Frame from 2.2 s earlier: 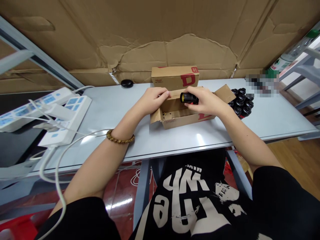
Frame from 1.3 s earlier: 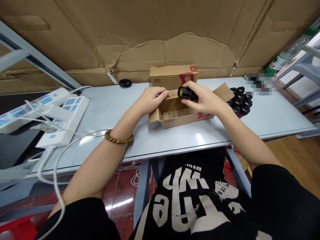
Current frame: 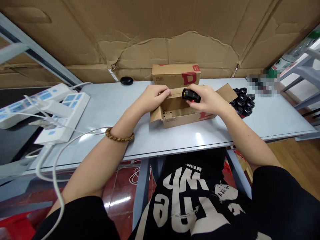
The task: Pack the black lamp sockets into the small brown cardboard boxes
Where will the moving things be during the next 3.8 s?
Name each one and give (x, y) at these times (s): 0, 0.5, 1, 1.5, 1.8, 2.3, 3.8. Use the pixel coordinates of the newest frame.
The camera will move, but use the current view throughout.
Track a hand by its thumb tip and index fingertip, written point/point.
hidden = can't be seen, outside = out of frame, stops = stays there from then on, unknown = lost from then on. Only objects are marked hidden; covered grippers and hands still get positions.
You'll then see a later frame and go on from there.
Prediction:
black lamp socket: (190, 95) (190, 94) (189, 98) (188, 97) (188, 95) (189, 97) (170, 110)
right hand: (189, 102)/(186, 96) (185, 102)/(183, 94) (187, 105)/(185, 100) (184, 104)/(180, 96) (184, 102)/(180, 94) (187, 103)/(180, 94) (172, 112)/(165, 112)

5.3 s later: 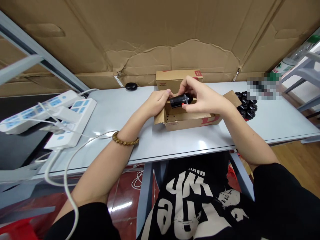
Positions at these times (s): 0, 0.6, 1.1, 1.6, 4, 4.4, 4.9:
black lamp socket: hidden hidden hidden hidden (221, 88) (240, 63) (186, 93)
left hand: (171, 89)/(174, 101) (171, 88)/(174, 102) (170, 85)/(175, 101) (172, 89)/(171, 102) (174, 107)/(177, 100) (174, 105)/(177, 98) (178, 102)/(178, 100)

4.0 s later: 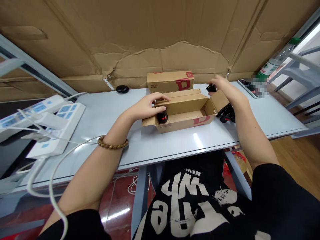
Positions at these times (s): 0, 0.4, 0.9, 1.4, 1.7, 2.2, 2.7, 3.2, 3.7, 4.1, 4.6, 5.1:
black lamp socket: (212, 88) (226, 64) (176, 94) (182, 102) (180, 108) (180, 108) (182, 107) (183, 107) (181, 107) (180, 107) (182, 109) (180, 106)
left hand: (166, 108)/(169, 102) (166, 106)/(169, 100) (169, 104)/(170, 102) (168, 103)/(171, 100) (167, 102)/(170, 102) (165, 101)/(170, 102) (166, 99)/(170, 103) stops
right hand: (209, 89)/(206, 80) (215, 66)/(216, 51) (168, 103)/(167, 84) (177, 110)/(172, 99) (177, 115)/(169, 105) (178, 115)/(169, 105) (178, 115)/(171, 105) (180, 115)/(172, 106) (179, 115)/(171, 105) (178, 115)/(171, 104) (180, 118)/(172, 108) (176, 114)/(169, 101)

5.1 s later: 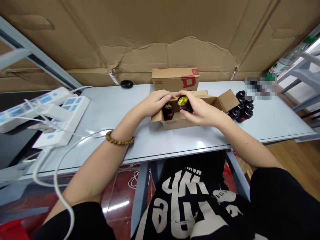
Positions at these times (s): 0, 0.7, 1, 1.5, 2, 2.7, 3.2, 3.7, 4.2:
black lamp socket: (185, 104) (188, 104) (186, 103) (186, 101) (181, 111) (176, 110) (179, 112) stops
right hand: (181, 111)/(174, 98) (184, 112)/(177, 101) (183, 110)/(175, 97) (187, 109)/(179, 94) (184, 113)/(180, 112) (183, 111)/(175, 106) (189, 102)/(187, 98) (234, 97)/(232, 95) (241, 54)/(235, 60)

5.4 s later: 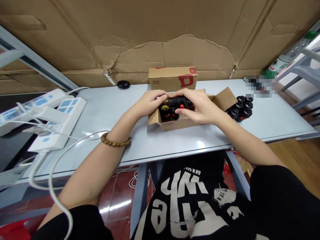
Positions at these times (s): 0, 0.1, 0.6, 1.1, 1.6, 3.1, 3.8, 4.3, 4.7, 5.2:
black lamp socket: (179, 103) (178, 103) (179, 103) (177, 106) (177, 107) (181, 101) (180, 103) (173, 115) (168, 116) (168, 118)
right hand: (176, 111)/(171, 101) (176, 111)/(171, 101) (175, 110)/(169, 100) (177, 112)/(169, 103) (175, 112)/(168, 104) (179, 108)/(171, 97) (180, 112)/(174, 99) (176, 117)/(165, 113) (171, 119)/(164, 119) (173, 115)/(169, 119)

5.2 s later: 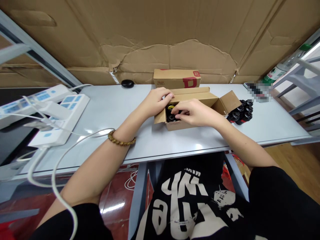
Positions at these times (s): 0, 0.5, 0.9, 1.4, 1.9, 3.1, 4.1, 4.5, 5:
black lamp socket: hidden hidden hidden hidden (236, 70) (191, 105) stops
right hand: (177, 115)/(173, 119) (184, 112)/(181, 109) (205, 84)/(204, 84) unknown

